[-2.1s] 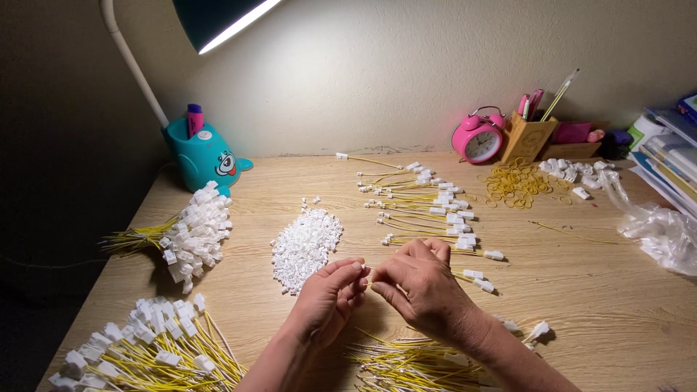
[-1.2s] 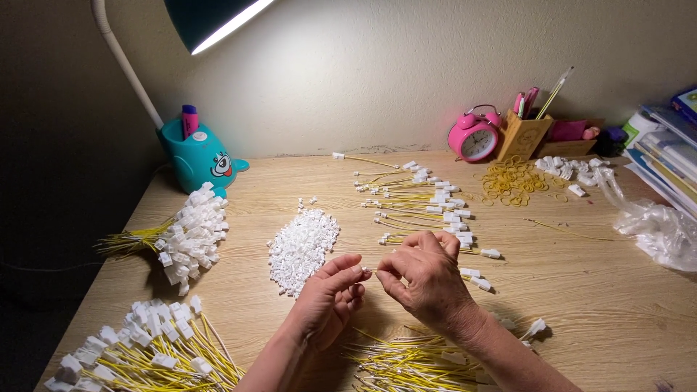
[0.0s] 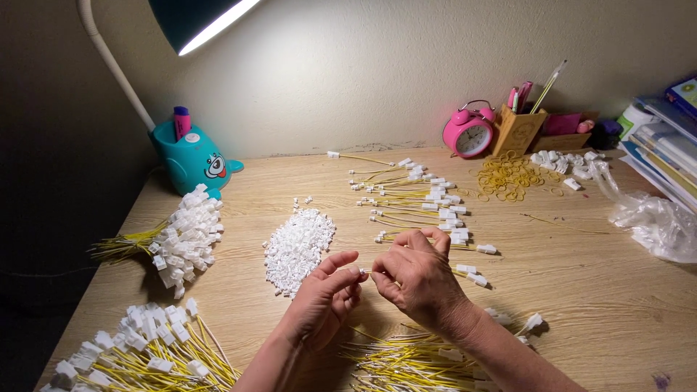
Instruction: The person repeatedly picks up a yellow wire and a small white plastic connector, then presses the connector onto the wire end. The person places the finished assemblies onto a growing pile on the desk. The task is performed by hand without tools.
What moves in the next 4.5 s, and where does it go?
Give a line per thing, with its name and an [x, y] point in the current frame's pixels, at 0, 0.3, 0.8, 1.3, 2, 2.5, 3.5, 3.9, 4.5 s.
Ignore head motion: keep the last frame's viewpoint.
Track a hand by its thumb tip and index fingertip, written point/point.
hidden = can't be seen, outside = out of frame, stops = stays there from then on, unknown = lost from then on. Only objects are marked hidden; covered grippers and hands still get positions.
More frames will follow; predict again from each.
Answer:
yellow wire with white plug: [371, 272] [370, 273] [370, 272] [373, 272] [388, 275] [405, 266] [422, 275] [422, 275] hidden
small white connector: [363, 271] [363, 270] [361, 269] [363, 271] [369, 275] [383, 259] [380, 263] [380, 263] hidden
yellow wire with white plug: hidden hidden hidden hidden hidden hidden [436, 318] [437, 287] [380, 262]
left hand: [359, 272]/[353, 255] [361, 273]/[356, 256] [357, 271]/[351, 253] [360, 272]/[356, 251] [365, 276]/[365, 257] [359, 273]/[358, 255] [417, 335]/[415, 318] [393, 313]/[394, 272] [368, 269]/[370, 250]
right hand: [373, 269]/[380, 276] [372, 269]/[379, 276] [369, 273]/[378, 277] [373, 277]/[378, 283] [379, 282]/[380, 287] [406, 251]/[399, 243] [464, 320]/[466, 311] [493, 285]/[488, 277] [427, 257]/[426, 279]

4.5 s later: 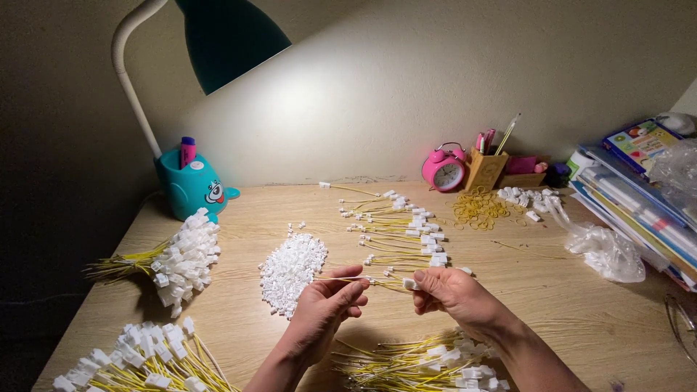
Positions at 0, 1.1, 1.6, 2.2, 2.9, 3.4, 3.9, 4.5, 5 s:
yellow wire with white plug: [372, 280] [368, 293] [369, 280] [368, 288] [374, 284] [470, 197] [565, 182] [402, 269] [392, 279]
left hand: [362, 285]/[362, 269] [368, 296]/[372, 294] [332, 288]/[331, 278] [312, 299]/[312, 295] [343, 293]/[343, 291] [406, 296]/[410, 296] [481, 311]/[473, 310] [380, 268]/[378, 253] [368, 268]/[372, 267]
right hand: [414, 274]/[413, 295] [369, 296]/[365, 304] [374, 283]/[375, 293] [375, 292]/[373, 295] [376, 285]/[376, 292] [477, 203]/[473, 204] [579, 187]/[560, 193] [408, 273]/[408, 280] [397, 277]/[394, 284]

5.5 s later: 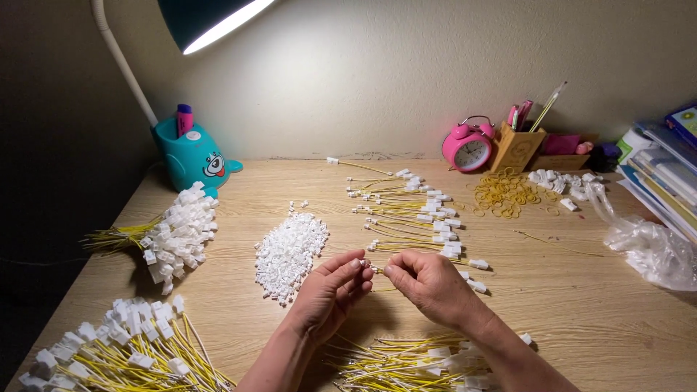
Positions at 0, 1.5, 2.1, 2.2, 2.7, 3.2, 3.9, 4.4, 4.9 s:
right hand: [386, 268]/[392, 283] [389, 272]/[399, 285] [386, 273]/[391, 283] [386, 272]/[388, 283] [387, 263]/[380, 267] [378, 277]/[379, 280] [386, 263]/[396, 277] [386, 265]/[396, 278] [381, 268]/[390, 279]

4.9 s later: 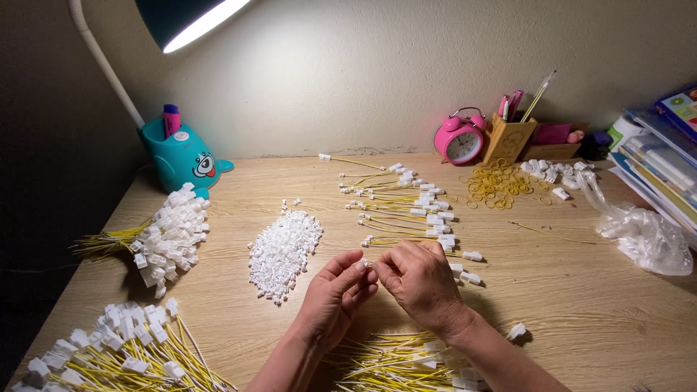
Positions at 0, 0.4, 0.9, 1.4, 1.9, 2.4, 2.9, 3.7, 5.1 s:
yellow wire with white plug: [372, 265] [370, 265] [389, 267] hidden hidden hidden hidden hidden hidden
yellow wire with white plug: hidden hidden hidden hidden [430, 329] [425, 317] [425, 260] [411, 270] [376, 257]
pile of yellow wires with connectors on both ends: [402, 205] [402, 205] [402, 205] [393, 192] [405, 194] stops
left hand: [363, 267]/[359, 255] [364, 268]/[361, 255] [366, 272]/[365, 261] [360, 270]/[361, 256] [367, 275]/[368, 259] [363, 271]/[366, 257] [338, 247]/[370, 255] [363, 267]/[367, 259] [302, 246]/[303, 238]
right hand: [375, 264]/[385, 275] [372, 265]/[379, 277] [401, 278]/[401, 276] [401, 224]/[393, 216] [469, 321]/[457, 314] [474, 324]/[472, 315] [480, 262]/[484, 253] [455, 273]/[462, 266] [381, 258]/[377, 263]

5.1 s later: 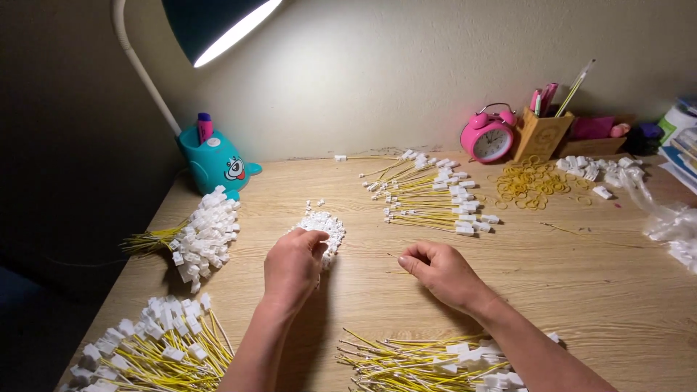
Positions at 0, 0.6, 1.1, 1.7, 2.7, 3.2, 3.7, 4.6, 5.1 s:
yellow wire with white plug: [397, 258] [400, 258] [398, 263] [398, 266] [399, 271] [400, 271] [400, 272] [400, 265] [392, 272]
small white connector: hidden hidden [380, 256] [383, 263] [389, 269] [389, 269] [391, 269] [388, 265] [379, 260]
left hand: [325, 246]/[326, 238] [332, 250]/[331, 250] [376, 256]/[378, 250] [380, 266]/[380, 251] [385, 272]/[384, 252] [384, 272]/[384, 254] [386, 272]/[385, 254] [383, 266]/[381, 251] [377, 262]/[373, 249]
right hand: [403, 260]/[398, 264] [405, 260]/[401, 262] [401, 261]/[405, 275] [402, 267]/[402, 275] [406, 271]/[406, 277] [406, 270]/[410, 277] [406, 272]/[411, 280] [402, 263]/[397, 263] [399, 274]/[398, 274]

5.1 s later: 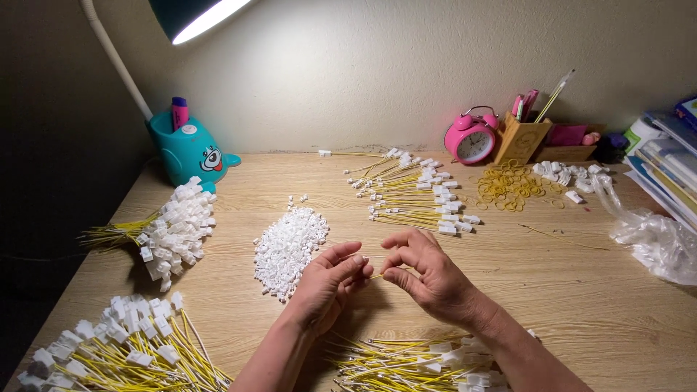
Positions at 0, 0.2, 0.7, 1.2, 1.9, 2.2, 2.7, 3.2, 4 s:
yellow wire with white plug: [377, 271] [373, 274] [382, 264] [381, 263] [383, 264] [381, 268] [380, 264] [404, 250] [413, 251]
small white connector: [363, 258] [362, 257] [370, 263] [371, 264] [372, 266] [373, 267] [372, 264] [374, 246] [372, 248]
left hand: [361, 260]/[357, 247] [361, 259]/[357, 246] [366, 266]/[365, 250] [367, 268]/[366, 250] [368, 269]/[366, 251] [369, 269]/[367, 251] [367, 266]/[363, 248] [368, 264]/[362, 244] [375, 269]/[376, 255]
right hand: [385, 273]/[384, 273] [377, 279]/[375, 278] [388, 266]/[394, 272] [387, 266]/[394, 270] [389, 264]/[396, 272] [387, 270]/[393, 275] [380, 270]/[384, 270] [415, 256]/[407, 251] [472, 336]/[478, 334]

